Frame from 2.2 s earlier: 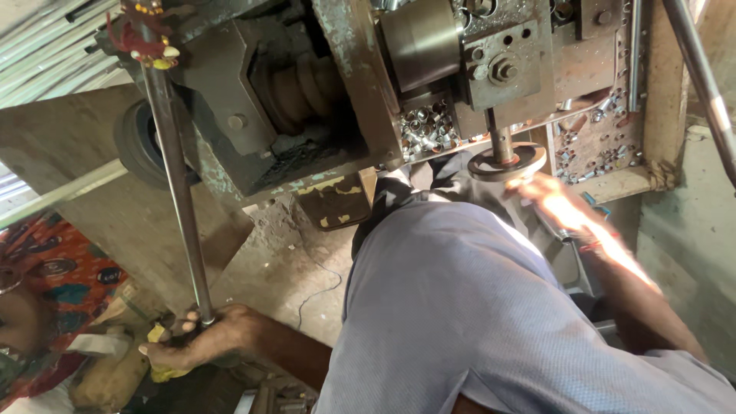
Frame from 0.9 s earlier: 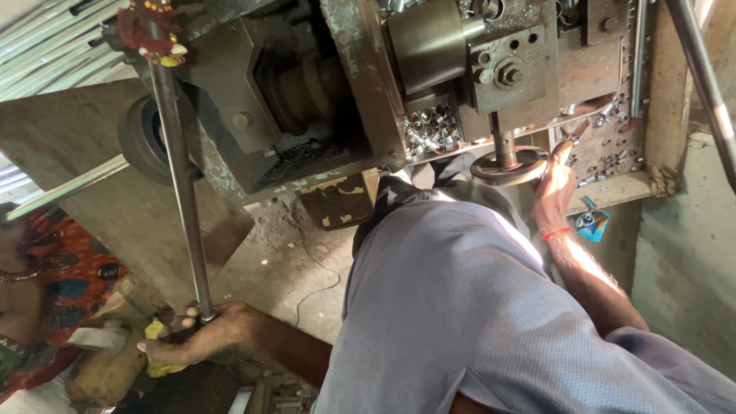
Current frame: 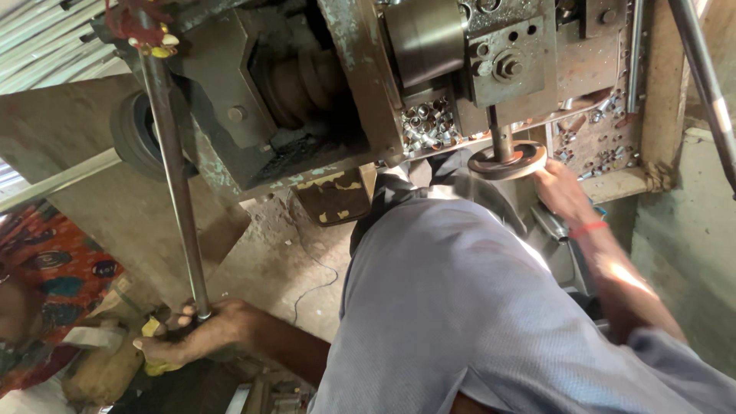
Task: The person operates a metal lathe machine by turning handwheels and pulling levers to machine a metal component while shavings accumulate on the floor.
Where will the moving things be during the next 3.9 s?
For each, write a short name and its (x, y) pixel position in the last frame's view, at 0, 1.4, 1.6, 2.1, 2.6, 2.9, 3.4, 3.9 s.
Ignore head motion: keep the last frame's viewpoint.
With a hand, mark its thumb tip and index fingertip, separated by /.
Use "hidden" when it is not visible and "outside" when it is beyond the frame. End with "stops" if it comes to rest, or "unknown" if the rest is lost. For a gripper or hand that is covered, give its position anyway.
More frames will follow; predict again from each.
right hand: (514, 166)/(504, 163) (570, 140)/(534, 168) (563, 137)/(530, 169) (475, 174)/(482, 183) (487, 179)/(478, 169) (482, 175)/(480, 168) (492, 179)/(487, 179) (563, 135)/(530, 162)

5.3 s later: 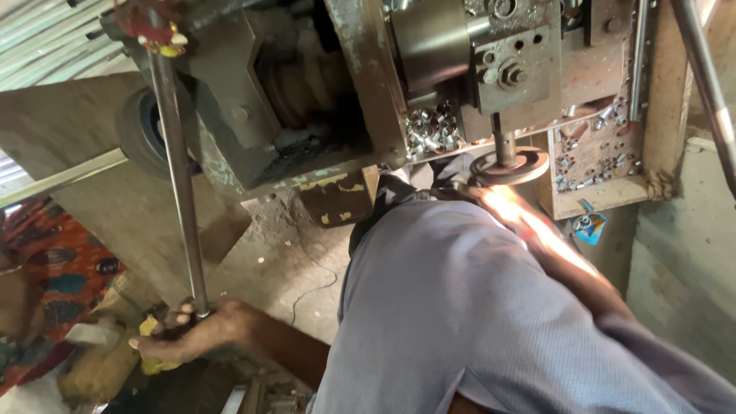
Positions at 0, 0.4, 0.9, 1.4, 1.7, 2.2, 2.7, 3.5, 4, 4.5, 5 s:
long steel lever with red garland: (179, 186) (179, 186) (180, 186) (180, 184) (179, 184) (183, 183) (178, 183) (175, 179) (178, 178) (195, 184) (175, 184)
left hand: (134, 344)/(163, 334) (134, 340)/(163, 331) (134, 341)/(163, 331) (137, 341)/(158, 329) (136, 338)/(157, 329) (143, 341)/(163, 330) (135, 339)/(155, 327) (132, 337)/(152, 325) (138, 336)/(159, 322) (187, 320)/(170, 333) (127, 342)/(152, 331)
right hand: (488, 182)/(489, 187) (485, 183)/(482, 176) (565, 145)/(538, 169) (489, 176)/(488, 185) (515, 174)/(508, 174) (494, 174)/(478, 172) (499, 181)/(492, 180) (570, 145)/(542, 178) (506, 171)/(502, 169) (497, 177)/(491, 164) (490, 179)/(490, 176)

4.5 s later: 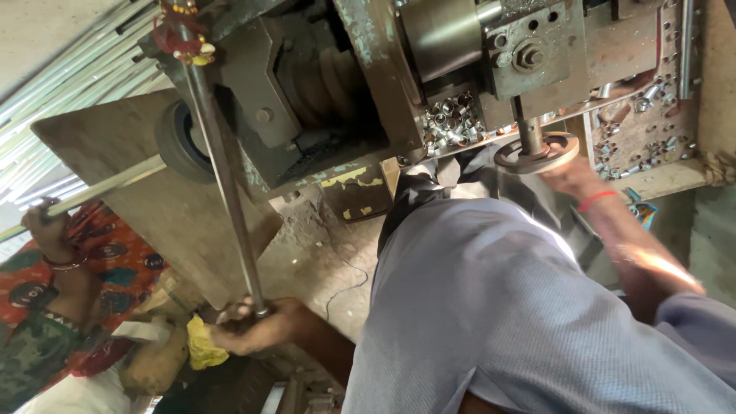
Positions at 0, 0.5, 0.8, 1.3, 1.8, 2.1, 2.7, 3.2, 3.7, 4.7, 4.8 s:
long steel lever with red garland: (227, 186) (209, 188) (214, 188) (211, 188) (216, 186) (227, 184) (215, 188) stops
left hand: (223, 314)/(209, 325) (173, 334)/(194, 324) (177, 332)/(191, 321) (179, 331)/(194, 319) (184, 332)/(205, 322) (206, 336)/(220, 320) (180, 332)/(199, 323) stops
right hand: (526, 166)/(518, 153) (517, 169)/(517, 166) (596, 143)/(560, 163) (606, 134)/(570, 164) (538, 159)/(529, 161) (518, 168)/(512, 160) (532, 161)/(526, 155) (606, 130)/(571, 159) (558, 150)/(542, 172) (517, 174)/(503, 170) (535, 166)/(521, 163)

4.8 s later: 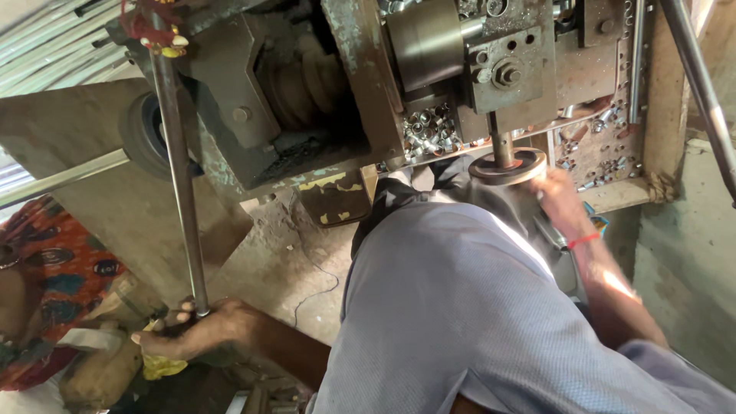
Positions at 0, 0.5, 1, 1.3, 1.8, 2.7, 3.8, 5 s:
left hand: (134, 339)/(155, 327) (135, 338)/(157, 326) (138, 338)/(160, 326) (137, 340)/(157, 328) (156, 345)/(168, 327) (135, 341)/(156, 327) stops
right hand: (506, 179)/(493, 175) (560, 163)/(525, 174) (556, 156)/(527, 177) (485, 178)/(480, 169) (492, 169)/(489, 163) (563, 155)/(537, 177) (504, 187)/(494, 189) (563, 158)/(530, 176)

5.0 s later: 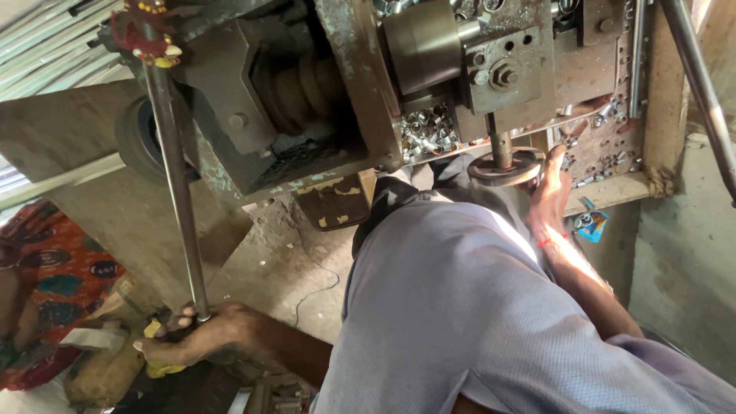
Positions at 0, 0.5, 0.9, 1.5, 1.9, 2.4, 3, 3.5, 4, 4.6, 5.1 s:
left hand: (135, 345)/(160, 332) (137, 344)/(159, 332) (136, 344)/(157, 331) (139, 345)/(163, 334) (135, 343)/(154, 333) (134, 345)/(154, 332) (135, 345)/(154, 331) (163, 341)/(154, 336) (134, 344)/(152, 328) stops
right hand: (562, 156)/(529, 174) (561, 153)/(534, 182) (505, 169)/(502, 170) (480, 177)/(483, 176) (500, 173)/(493, 173) (566, 146)/(529, 174) (494, 175)/(493, 181) (500, 190)/(487, 182) (498, 181)/(485, 173) (569, 147)/(531, 171) (558, 151)/(532, 177)

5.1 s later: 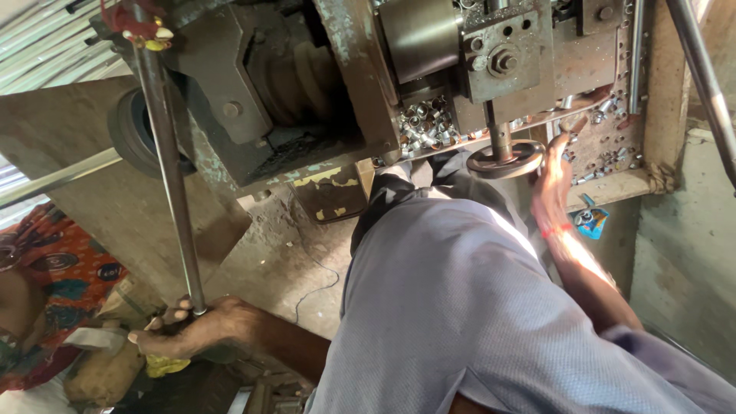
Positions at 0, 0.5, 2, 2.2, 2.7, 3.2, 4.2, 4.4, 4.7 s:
left hand: (131, 338)/(150, 324) (133, 338)/(154, 324) (133, 342)/(156, 327) (134, 341)/(156, 325) (135, 339)/(153, 324) (147, 340)/(167, 324) (134, 340)/(153, 325) stops
right hand: (558, 144)/(531, 171) (512, 172)/(500, 172) (569, 129)/(532, 153) (573, 135)/(537, 151) (511, 159)/(503, 162) (490, 165)/(491, 165) (565, 135)/(531, 163) (569, 135)/(534, 163) (562, 137)/(532, 165)

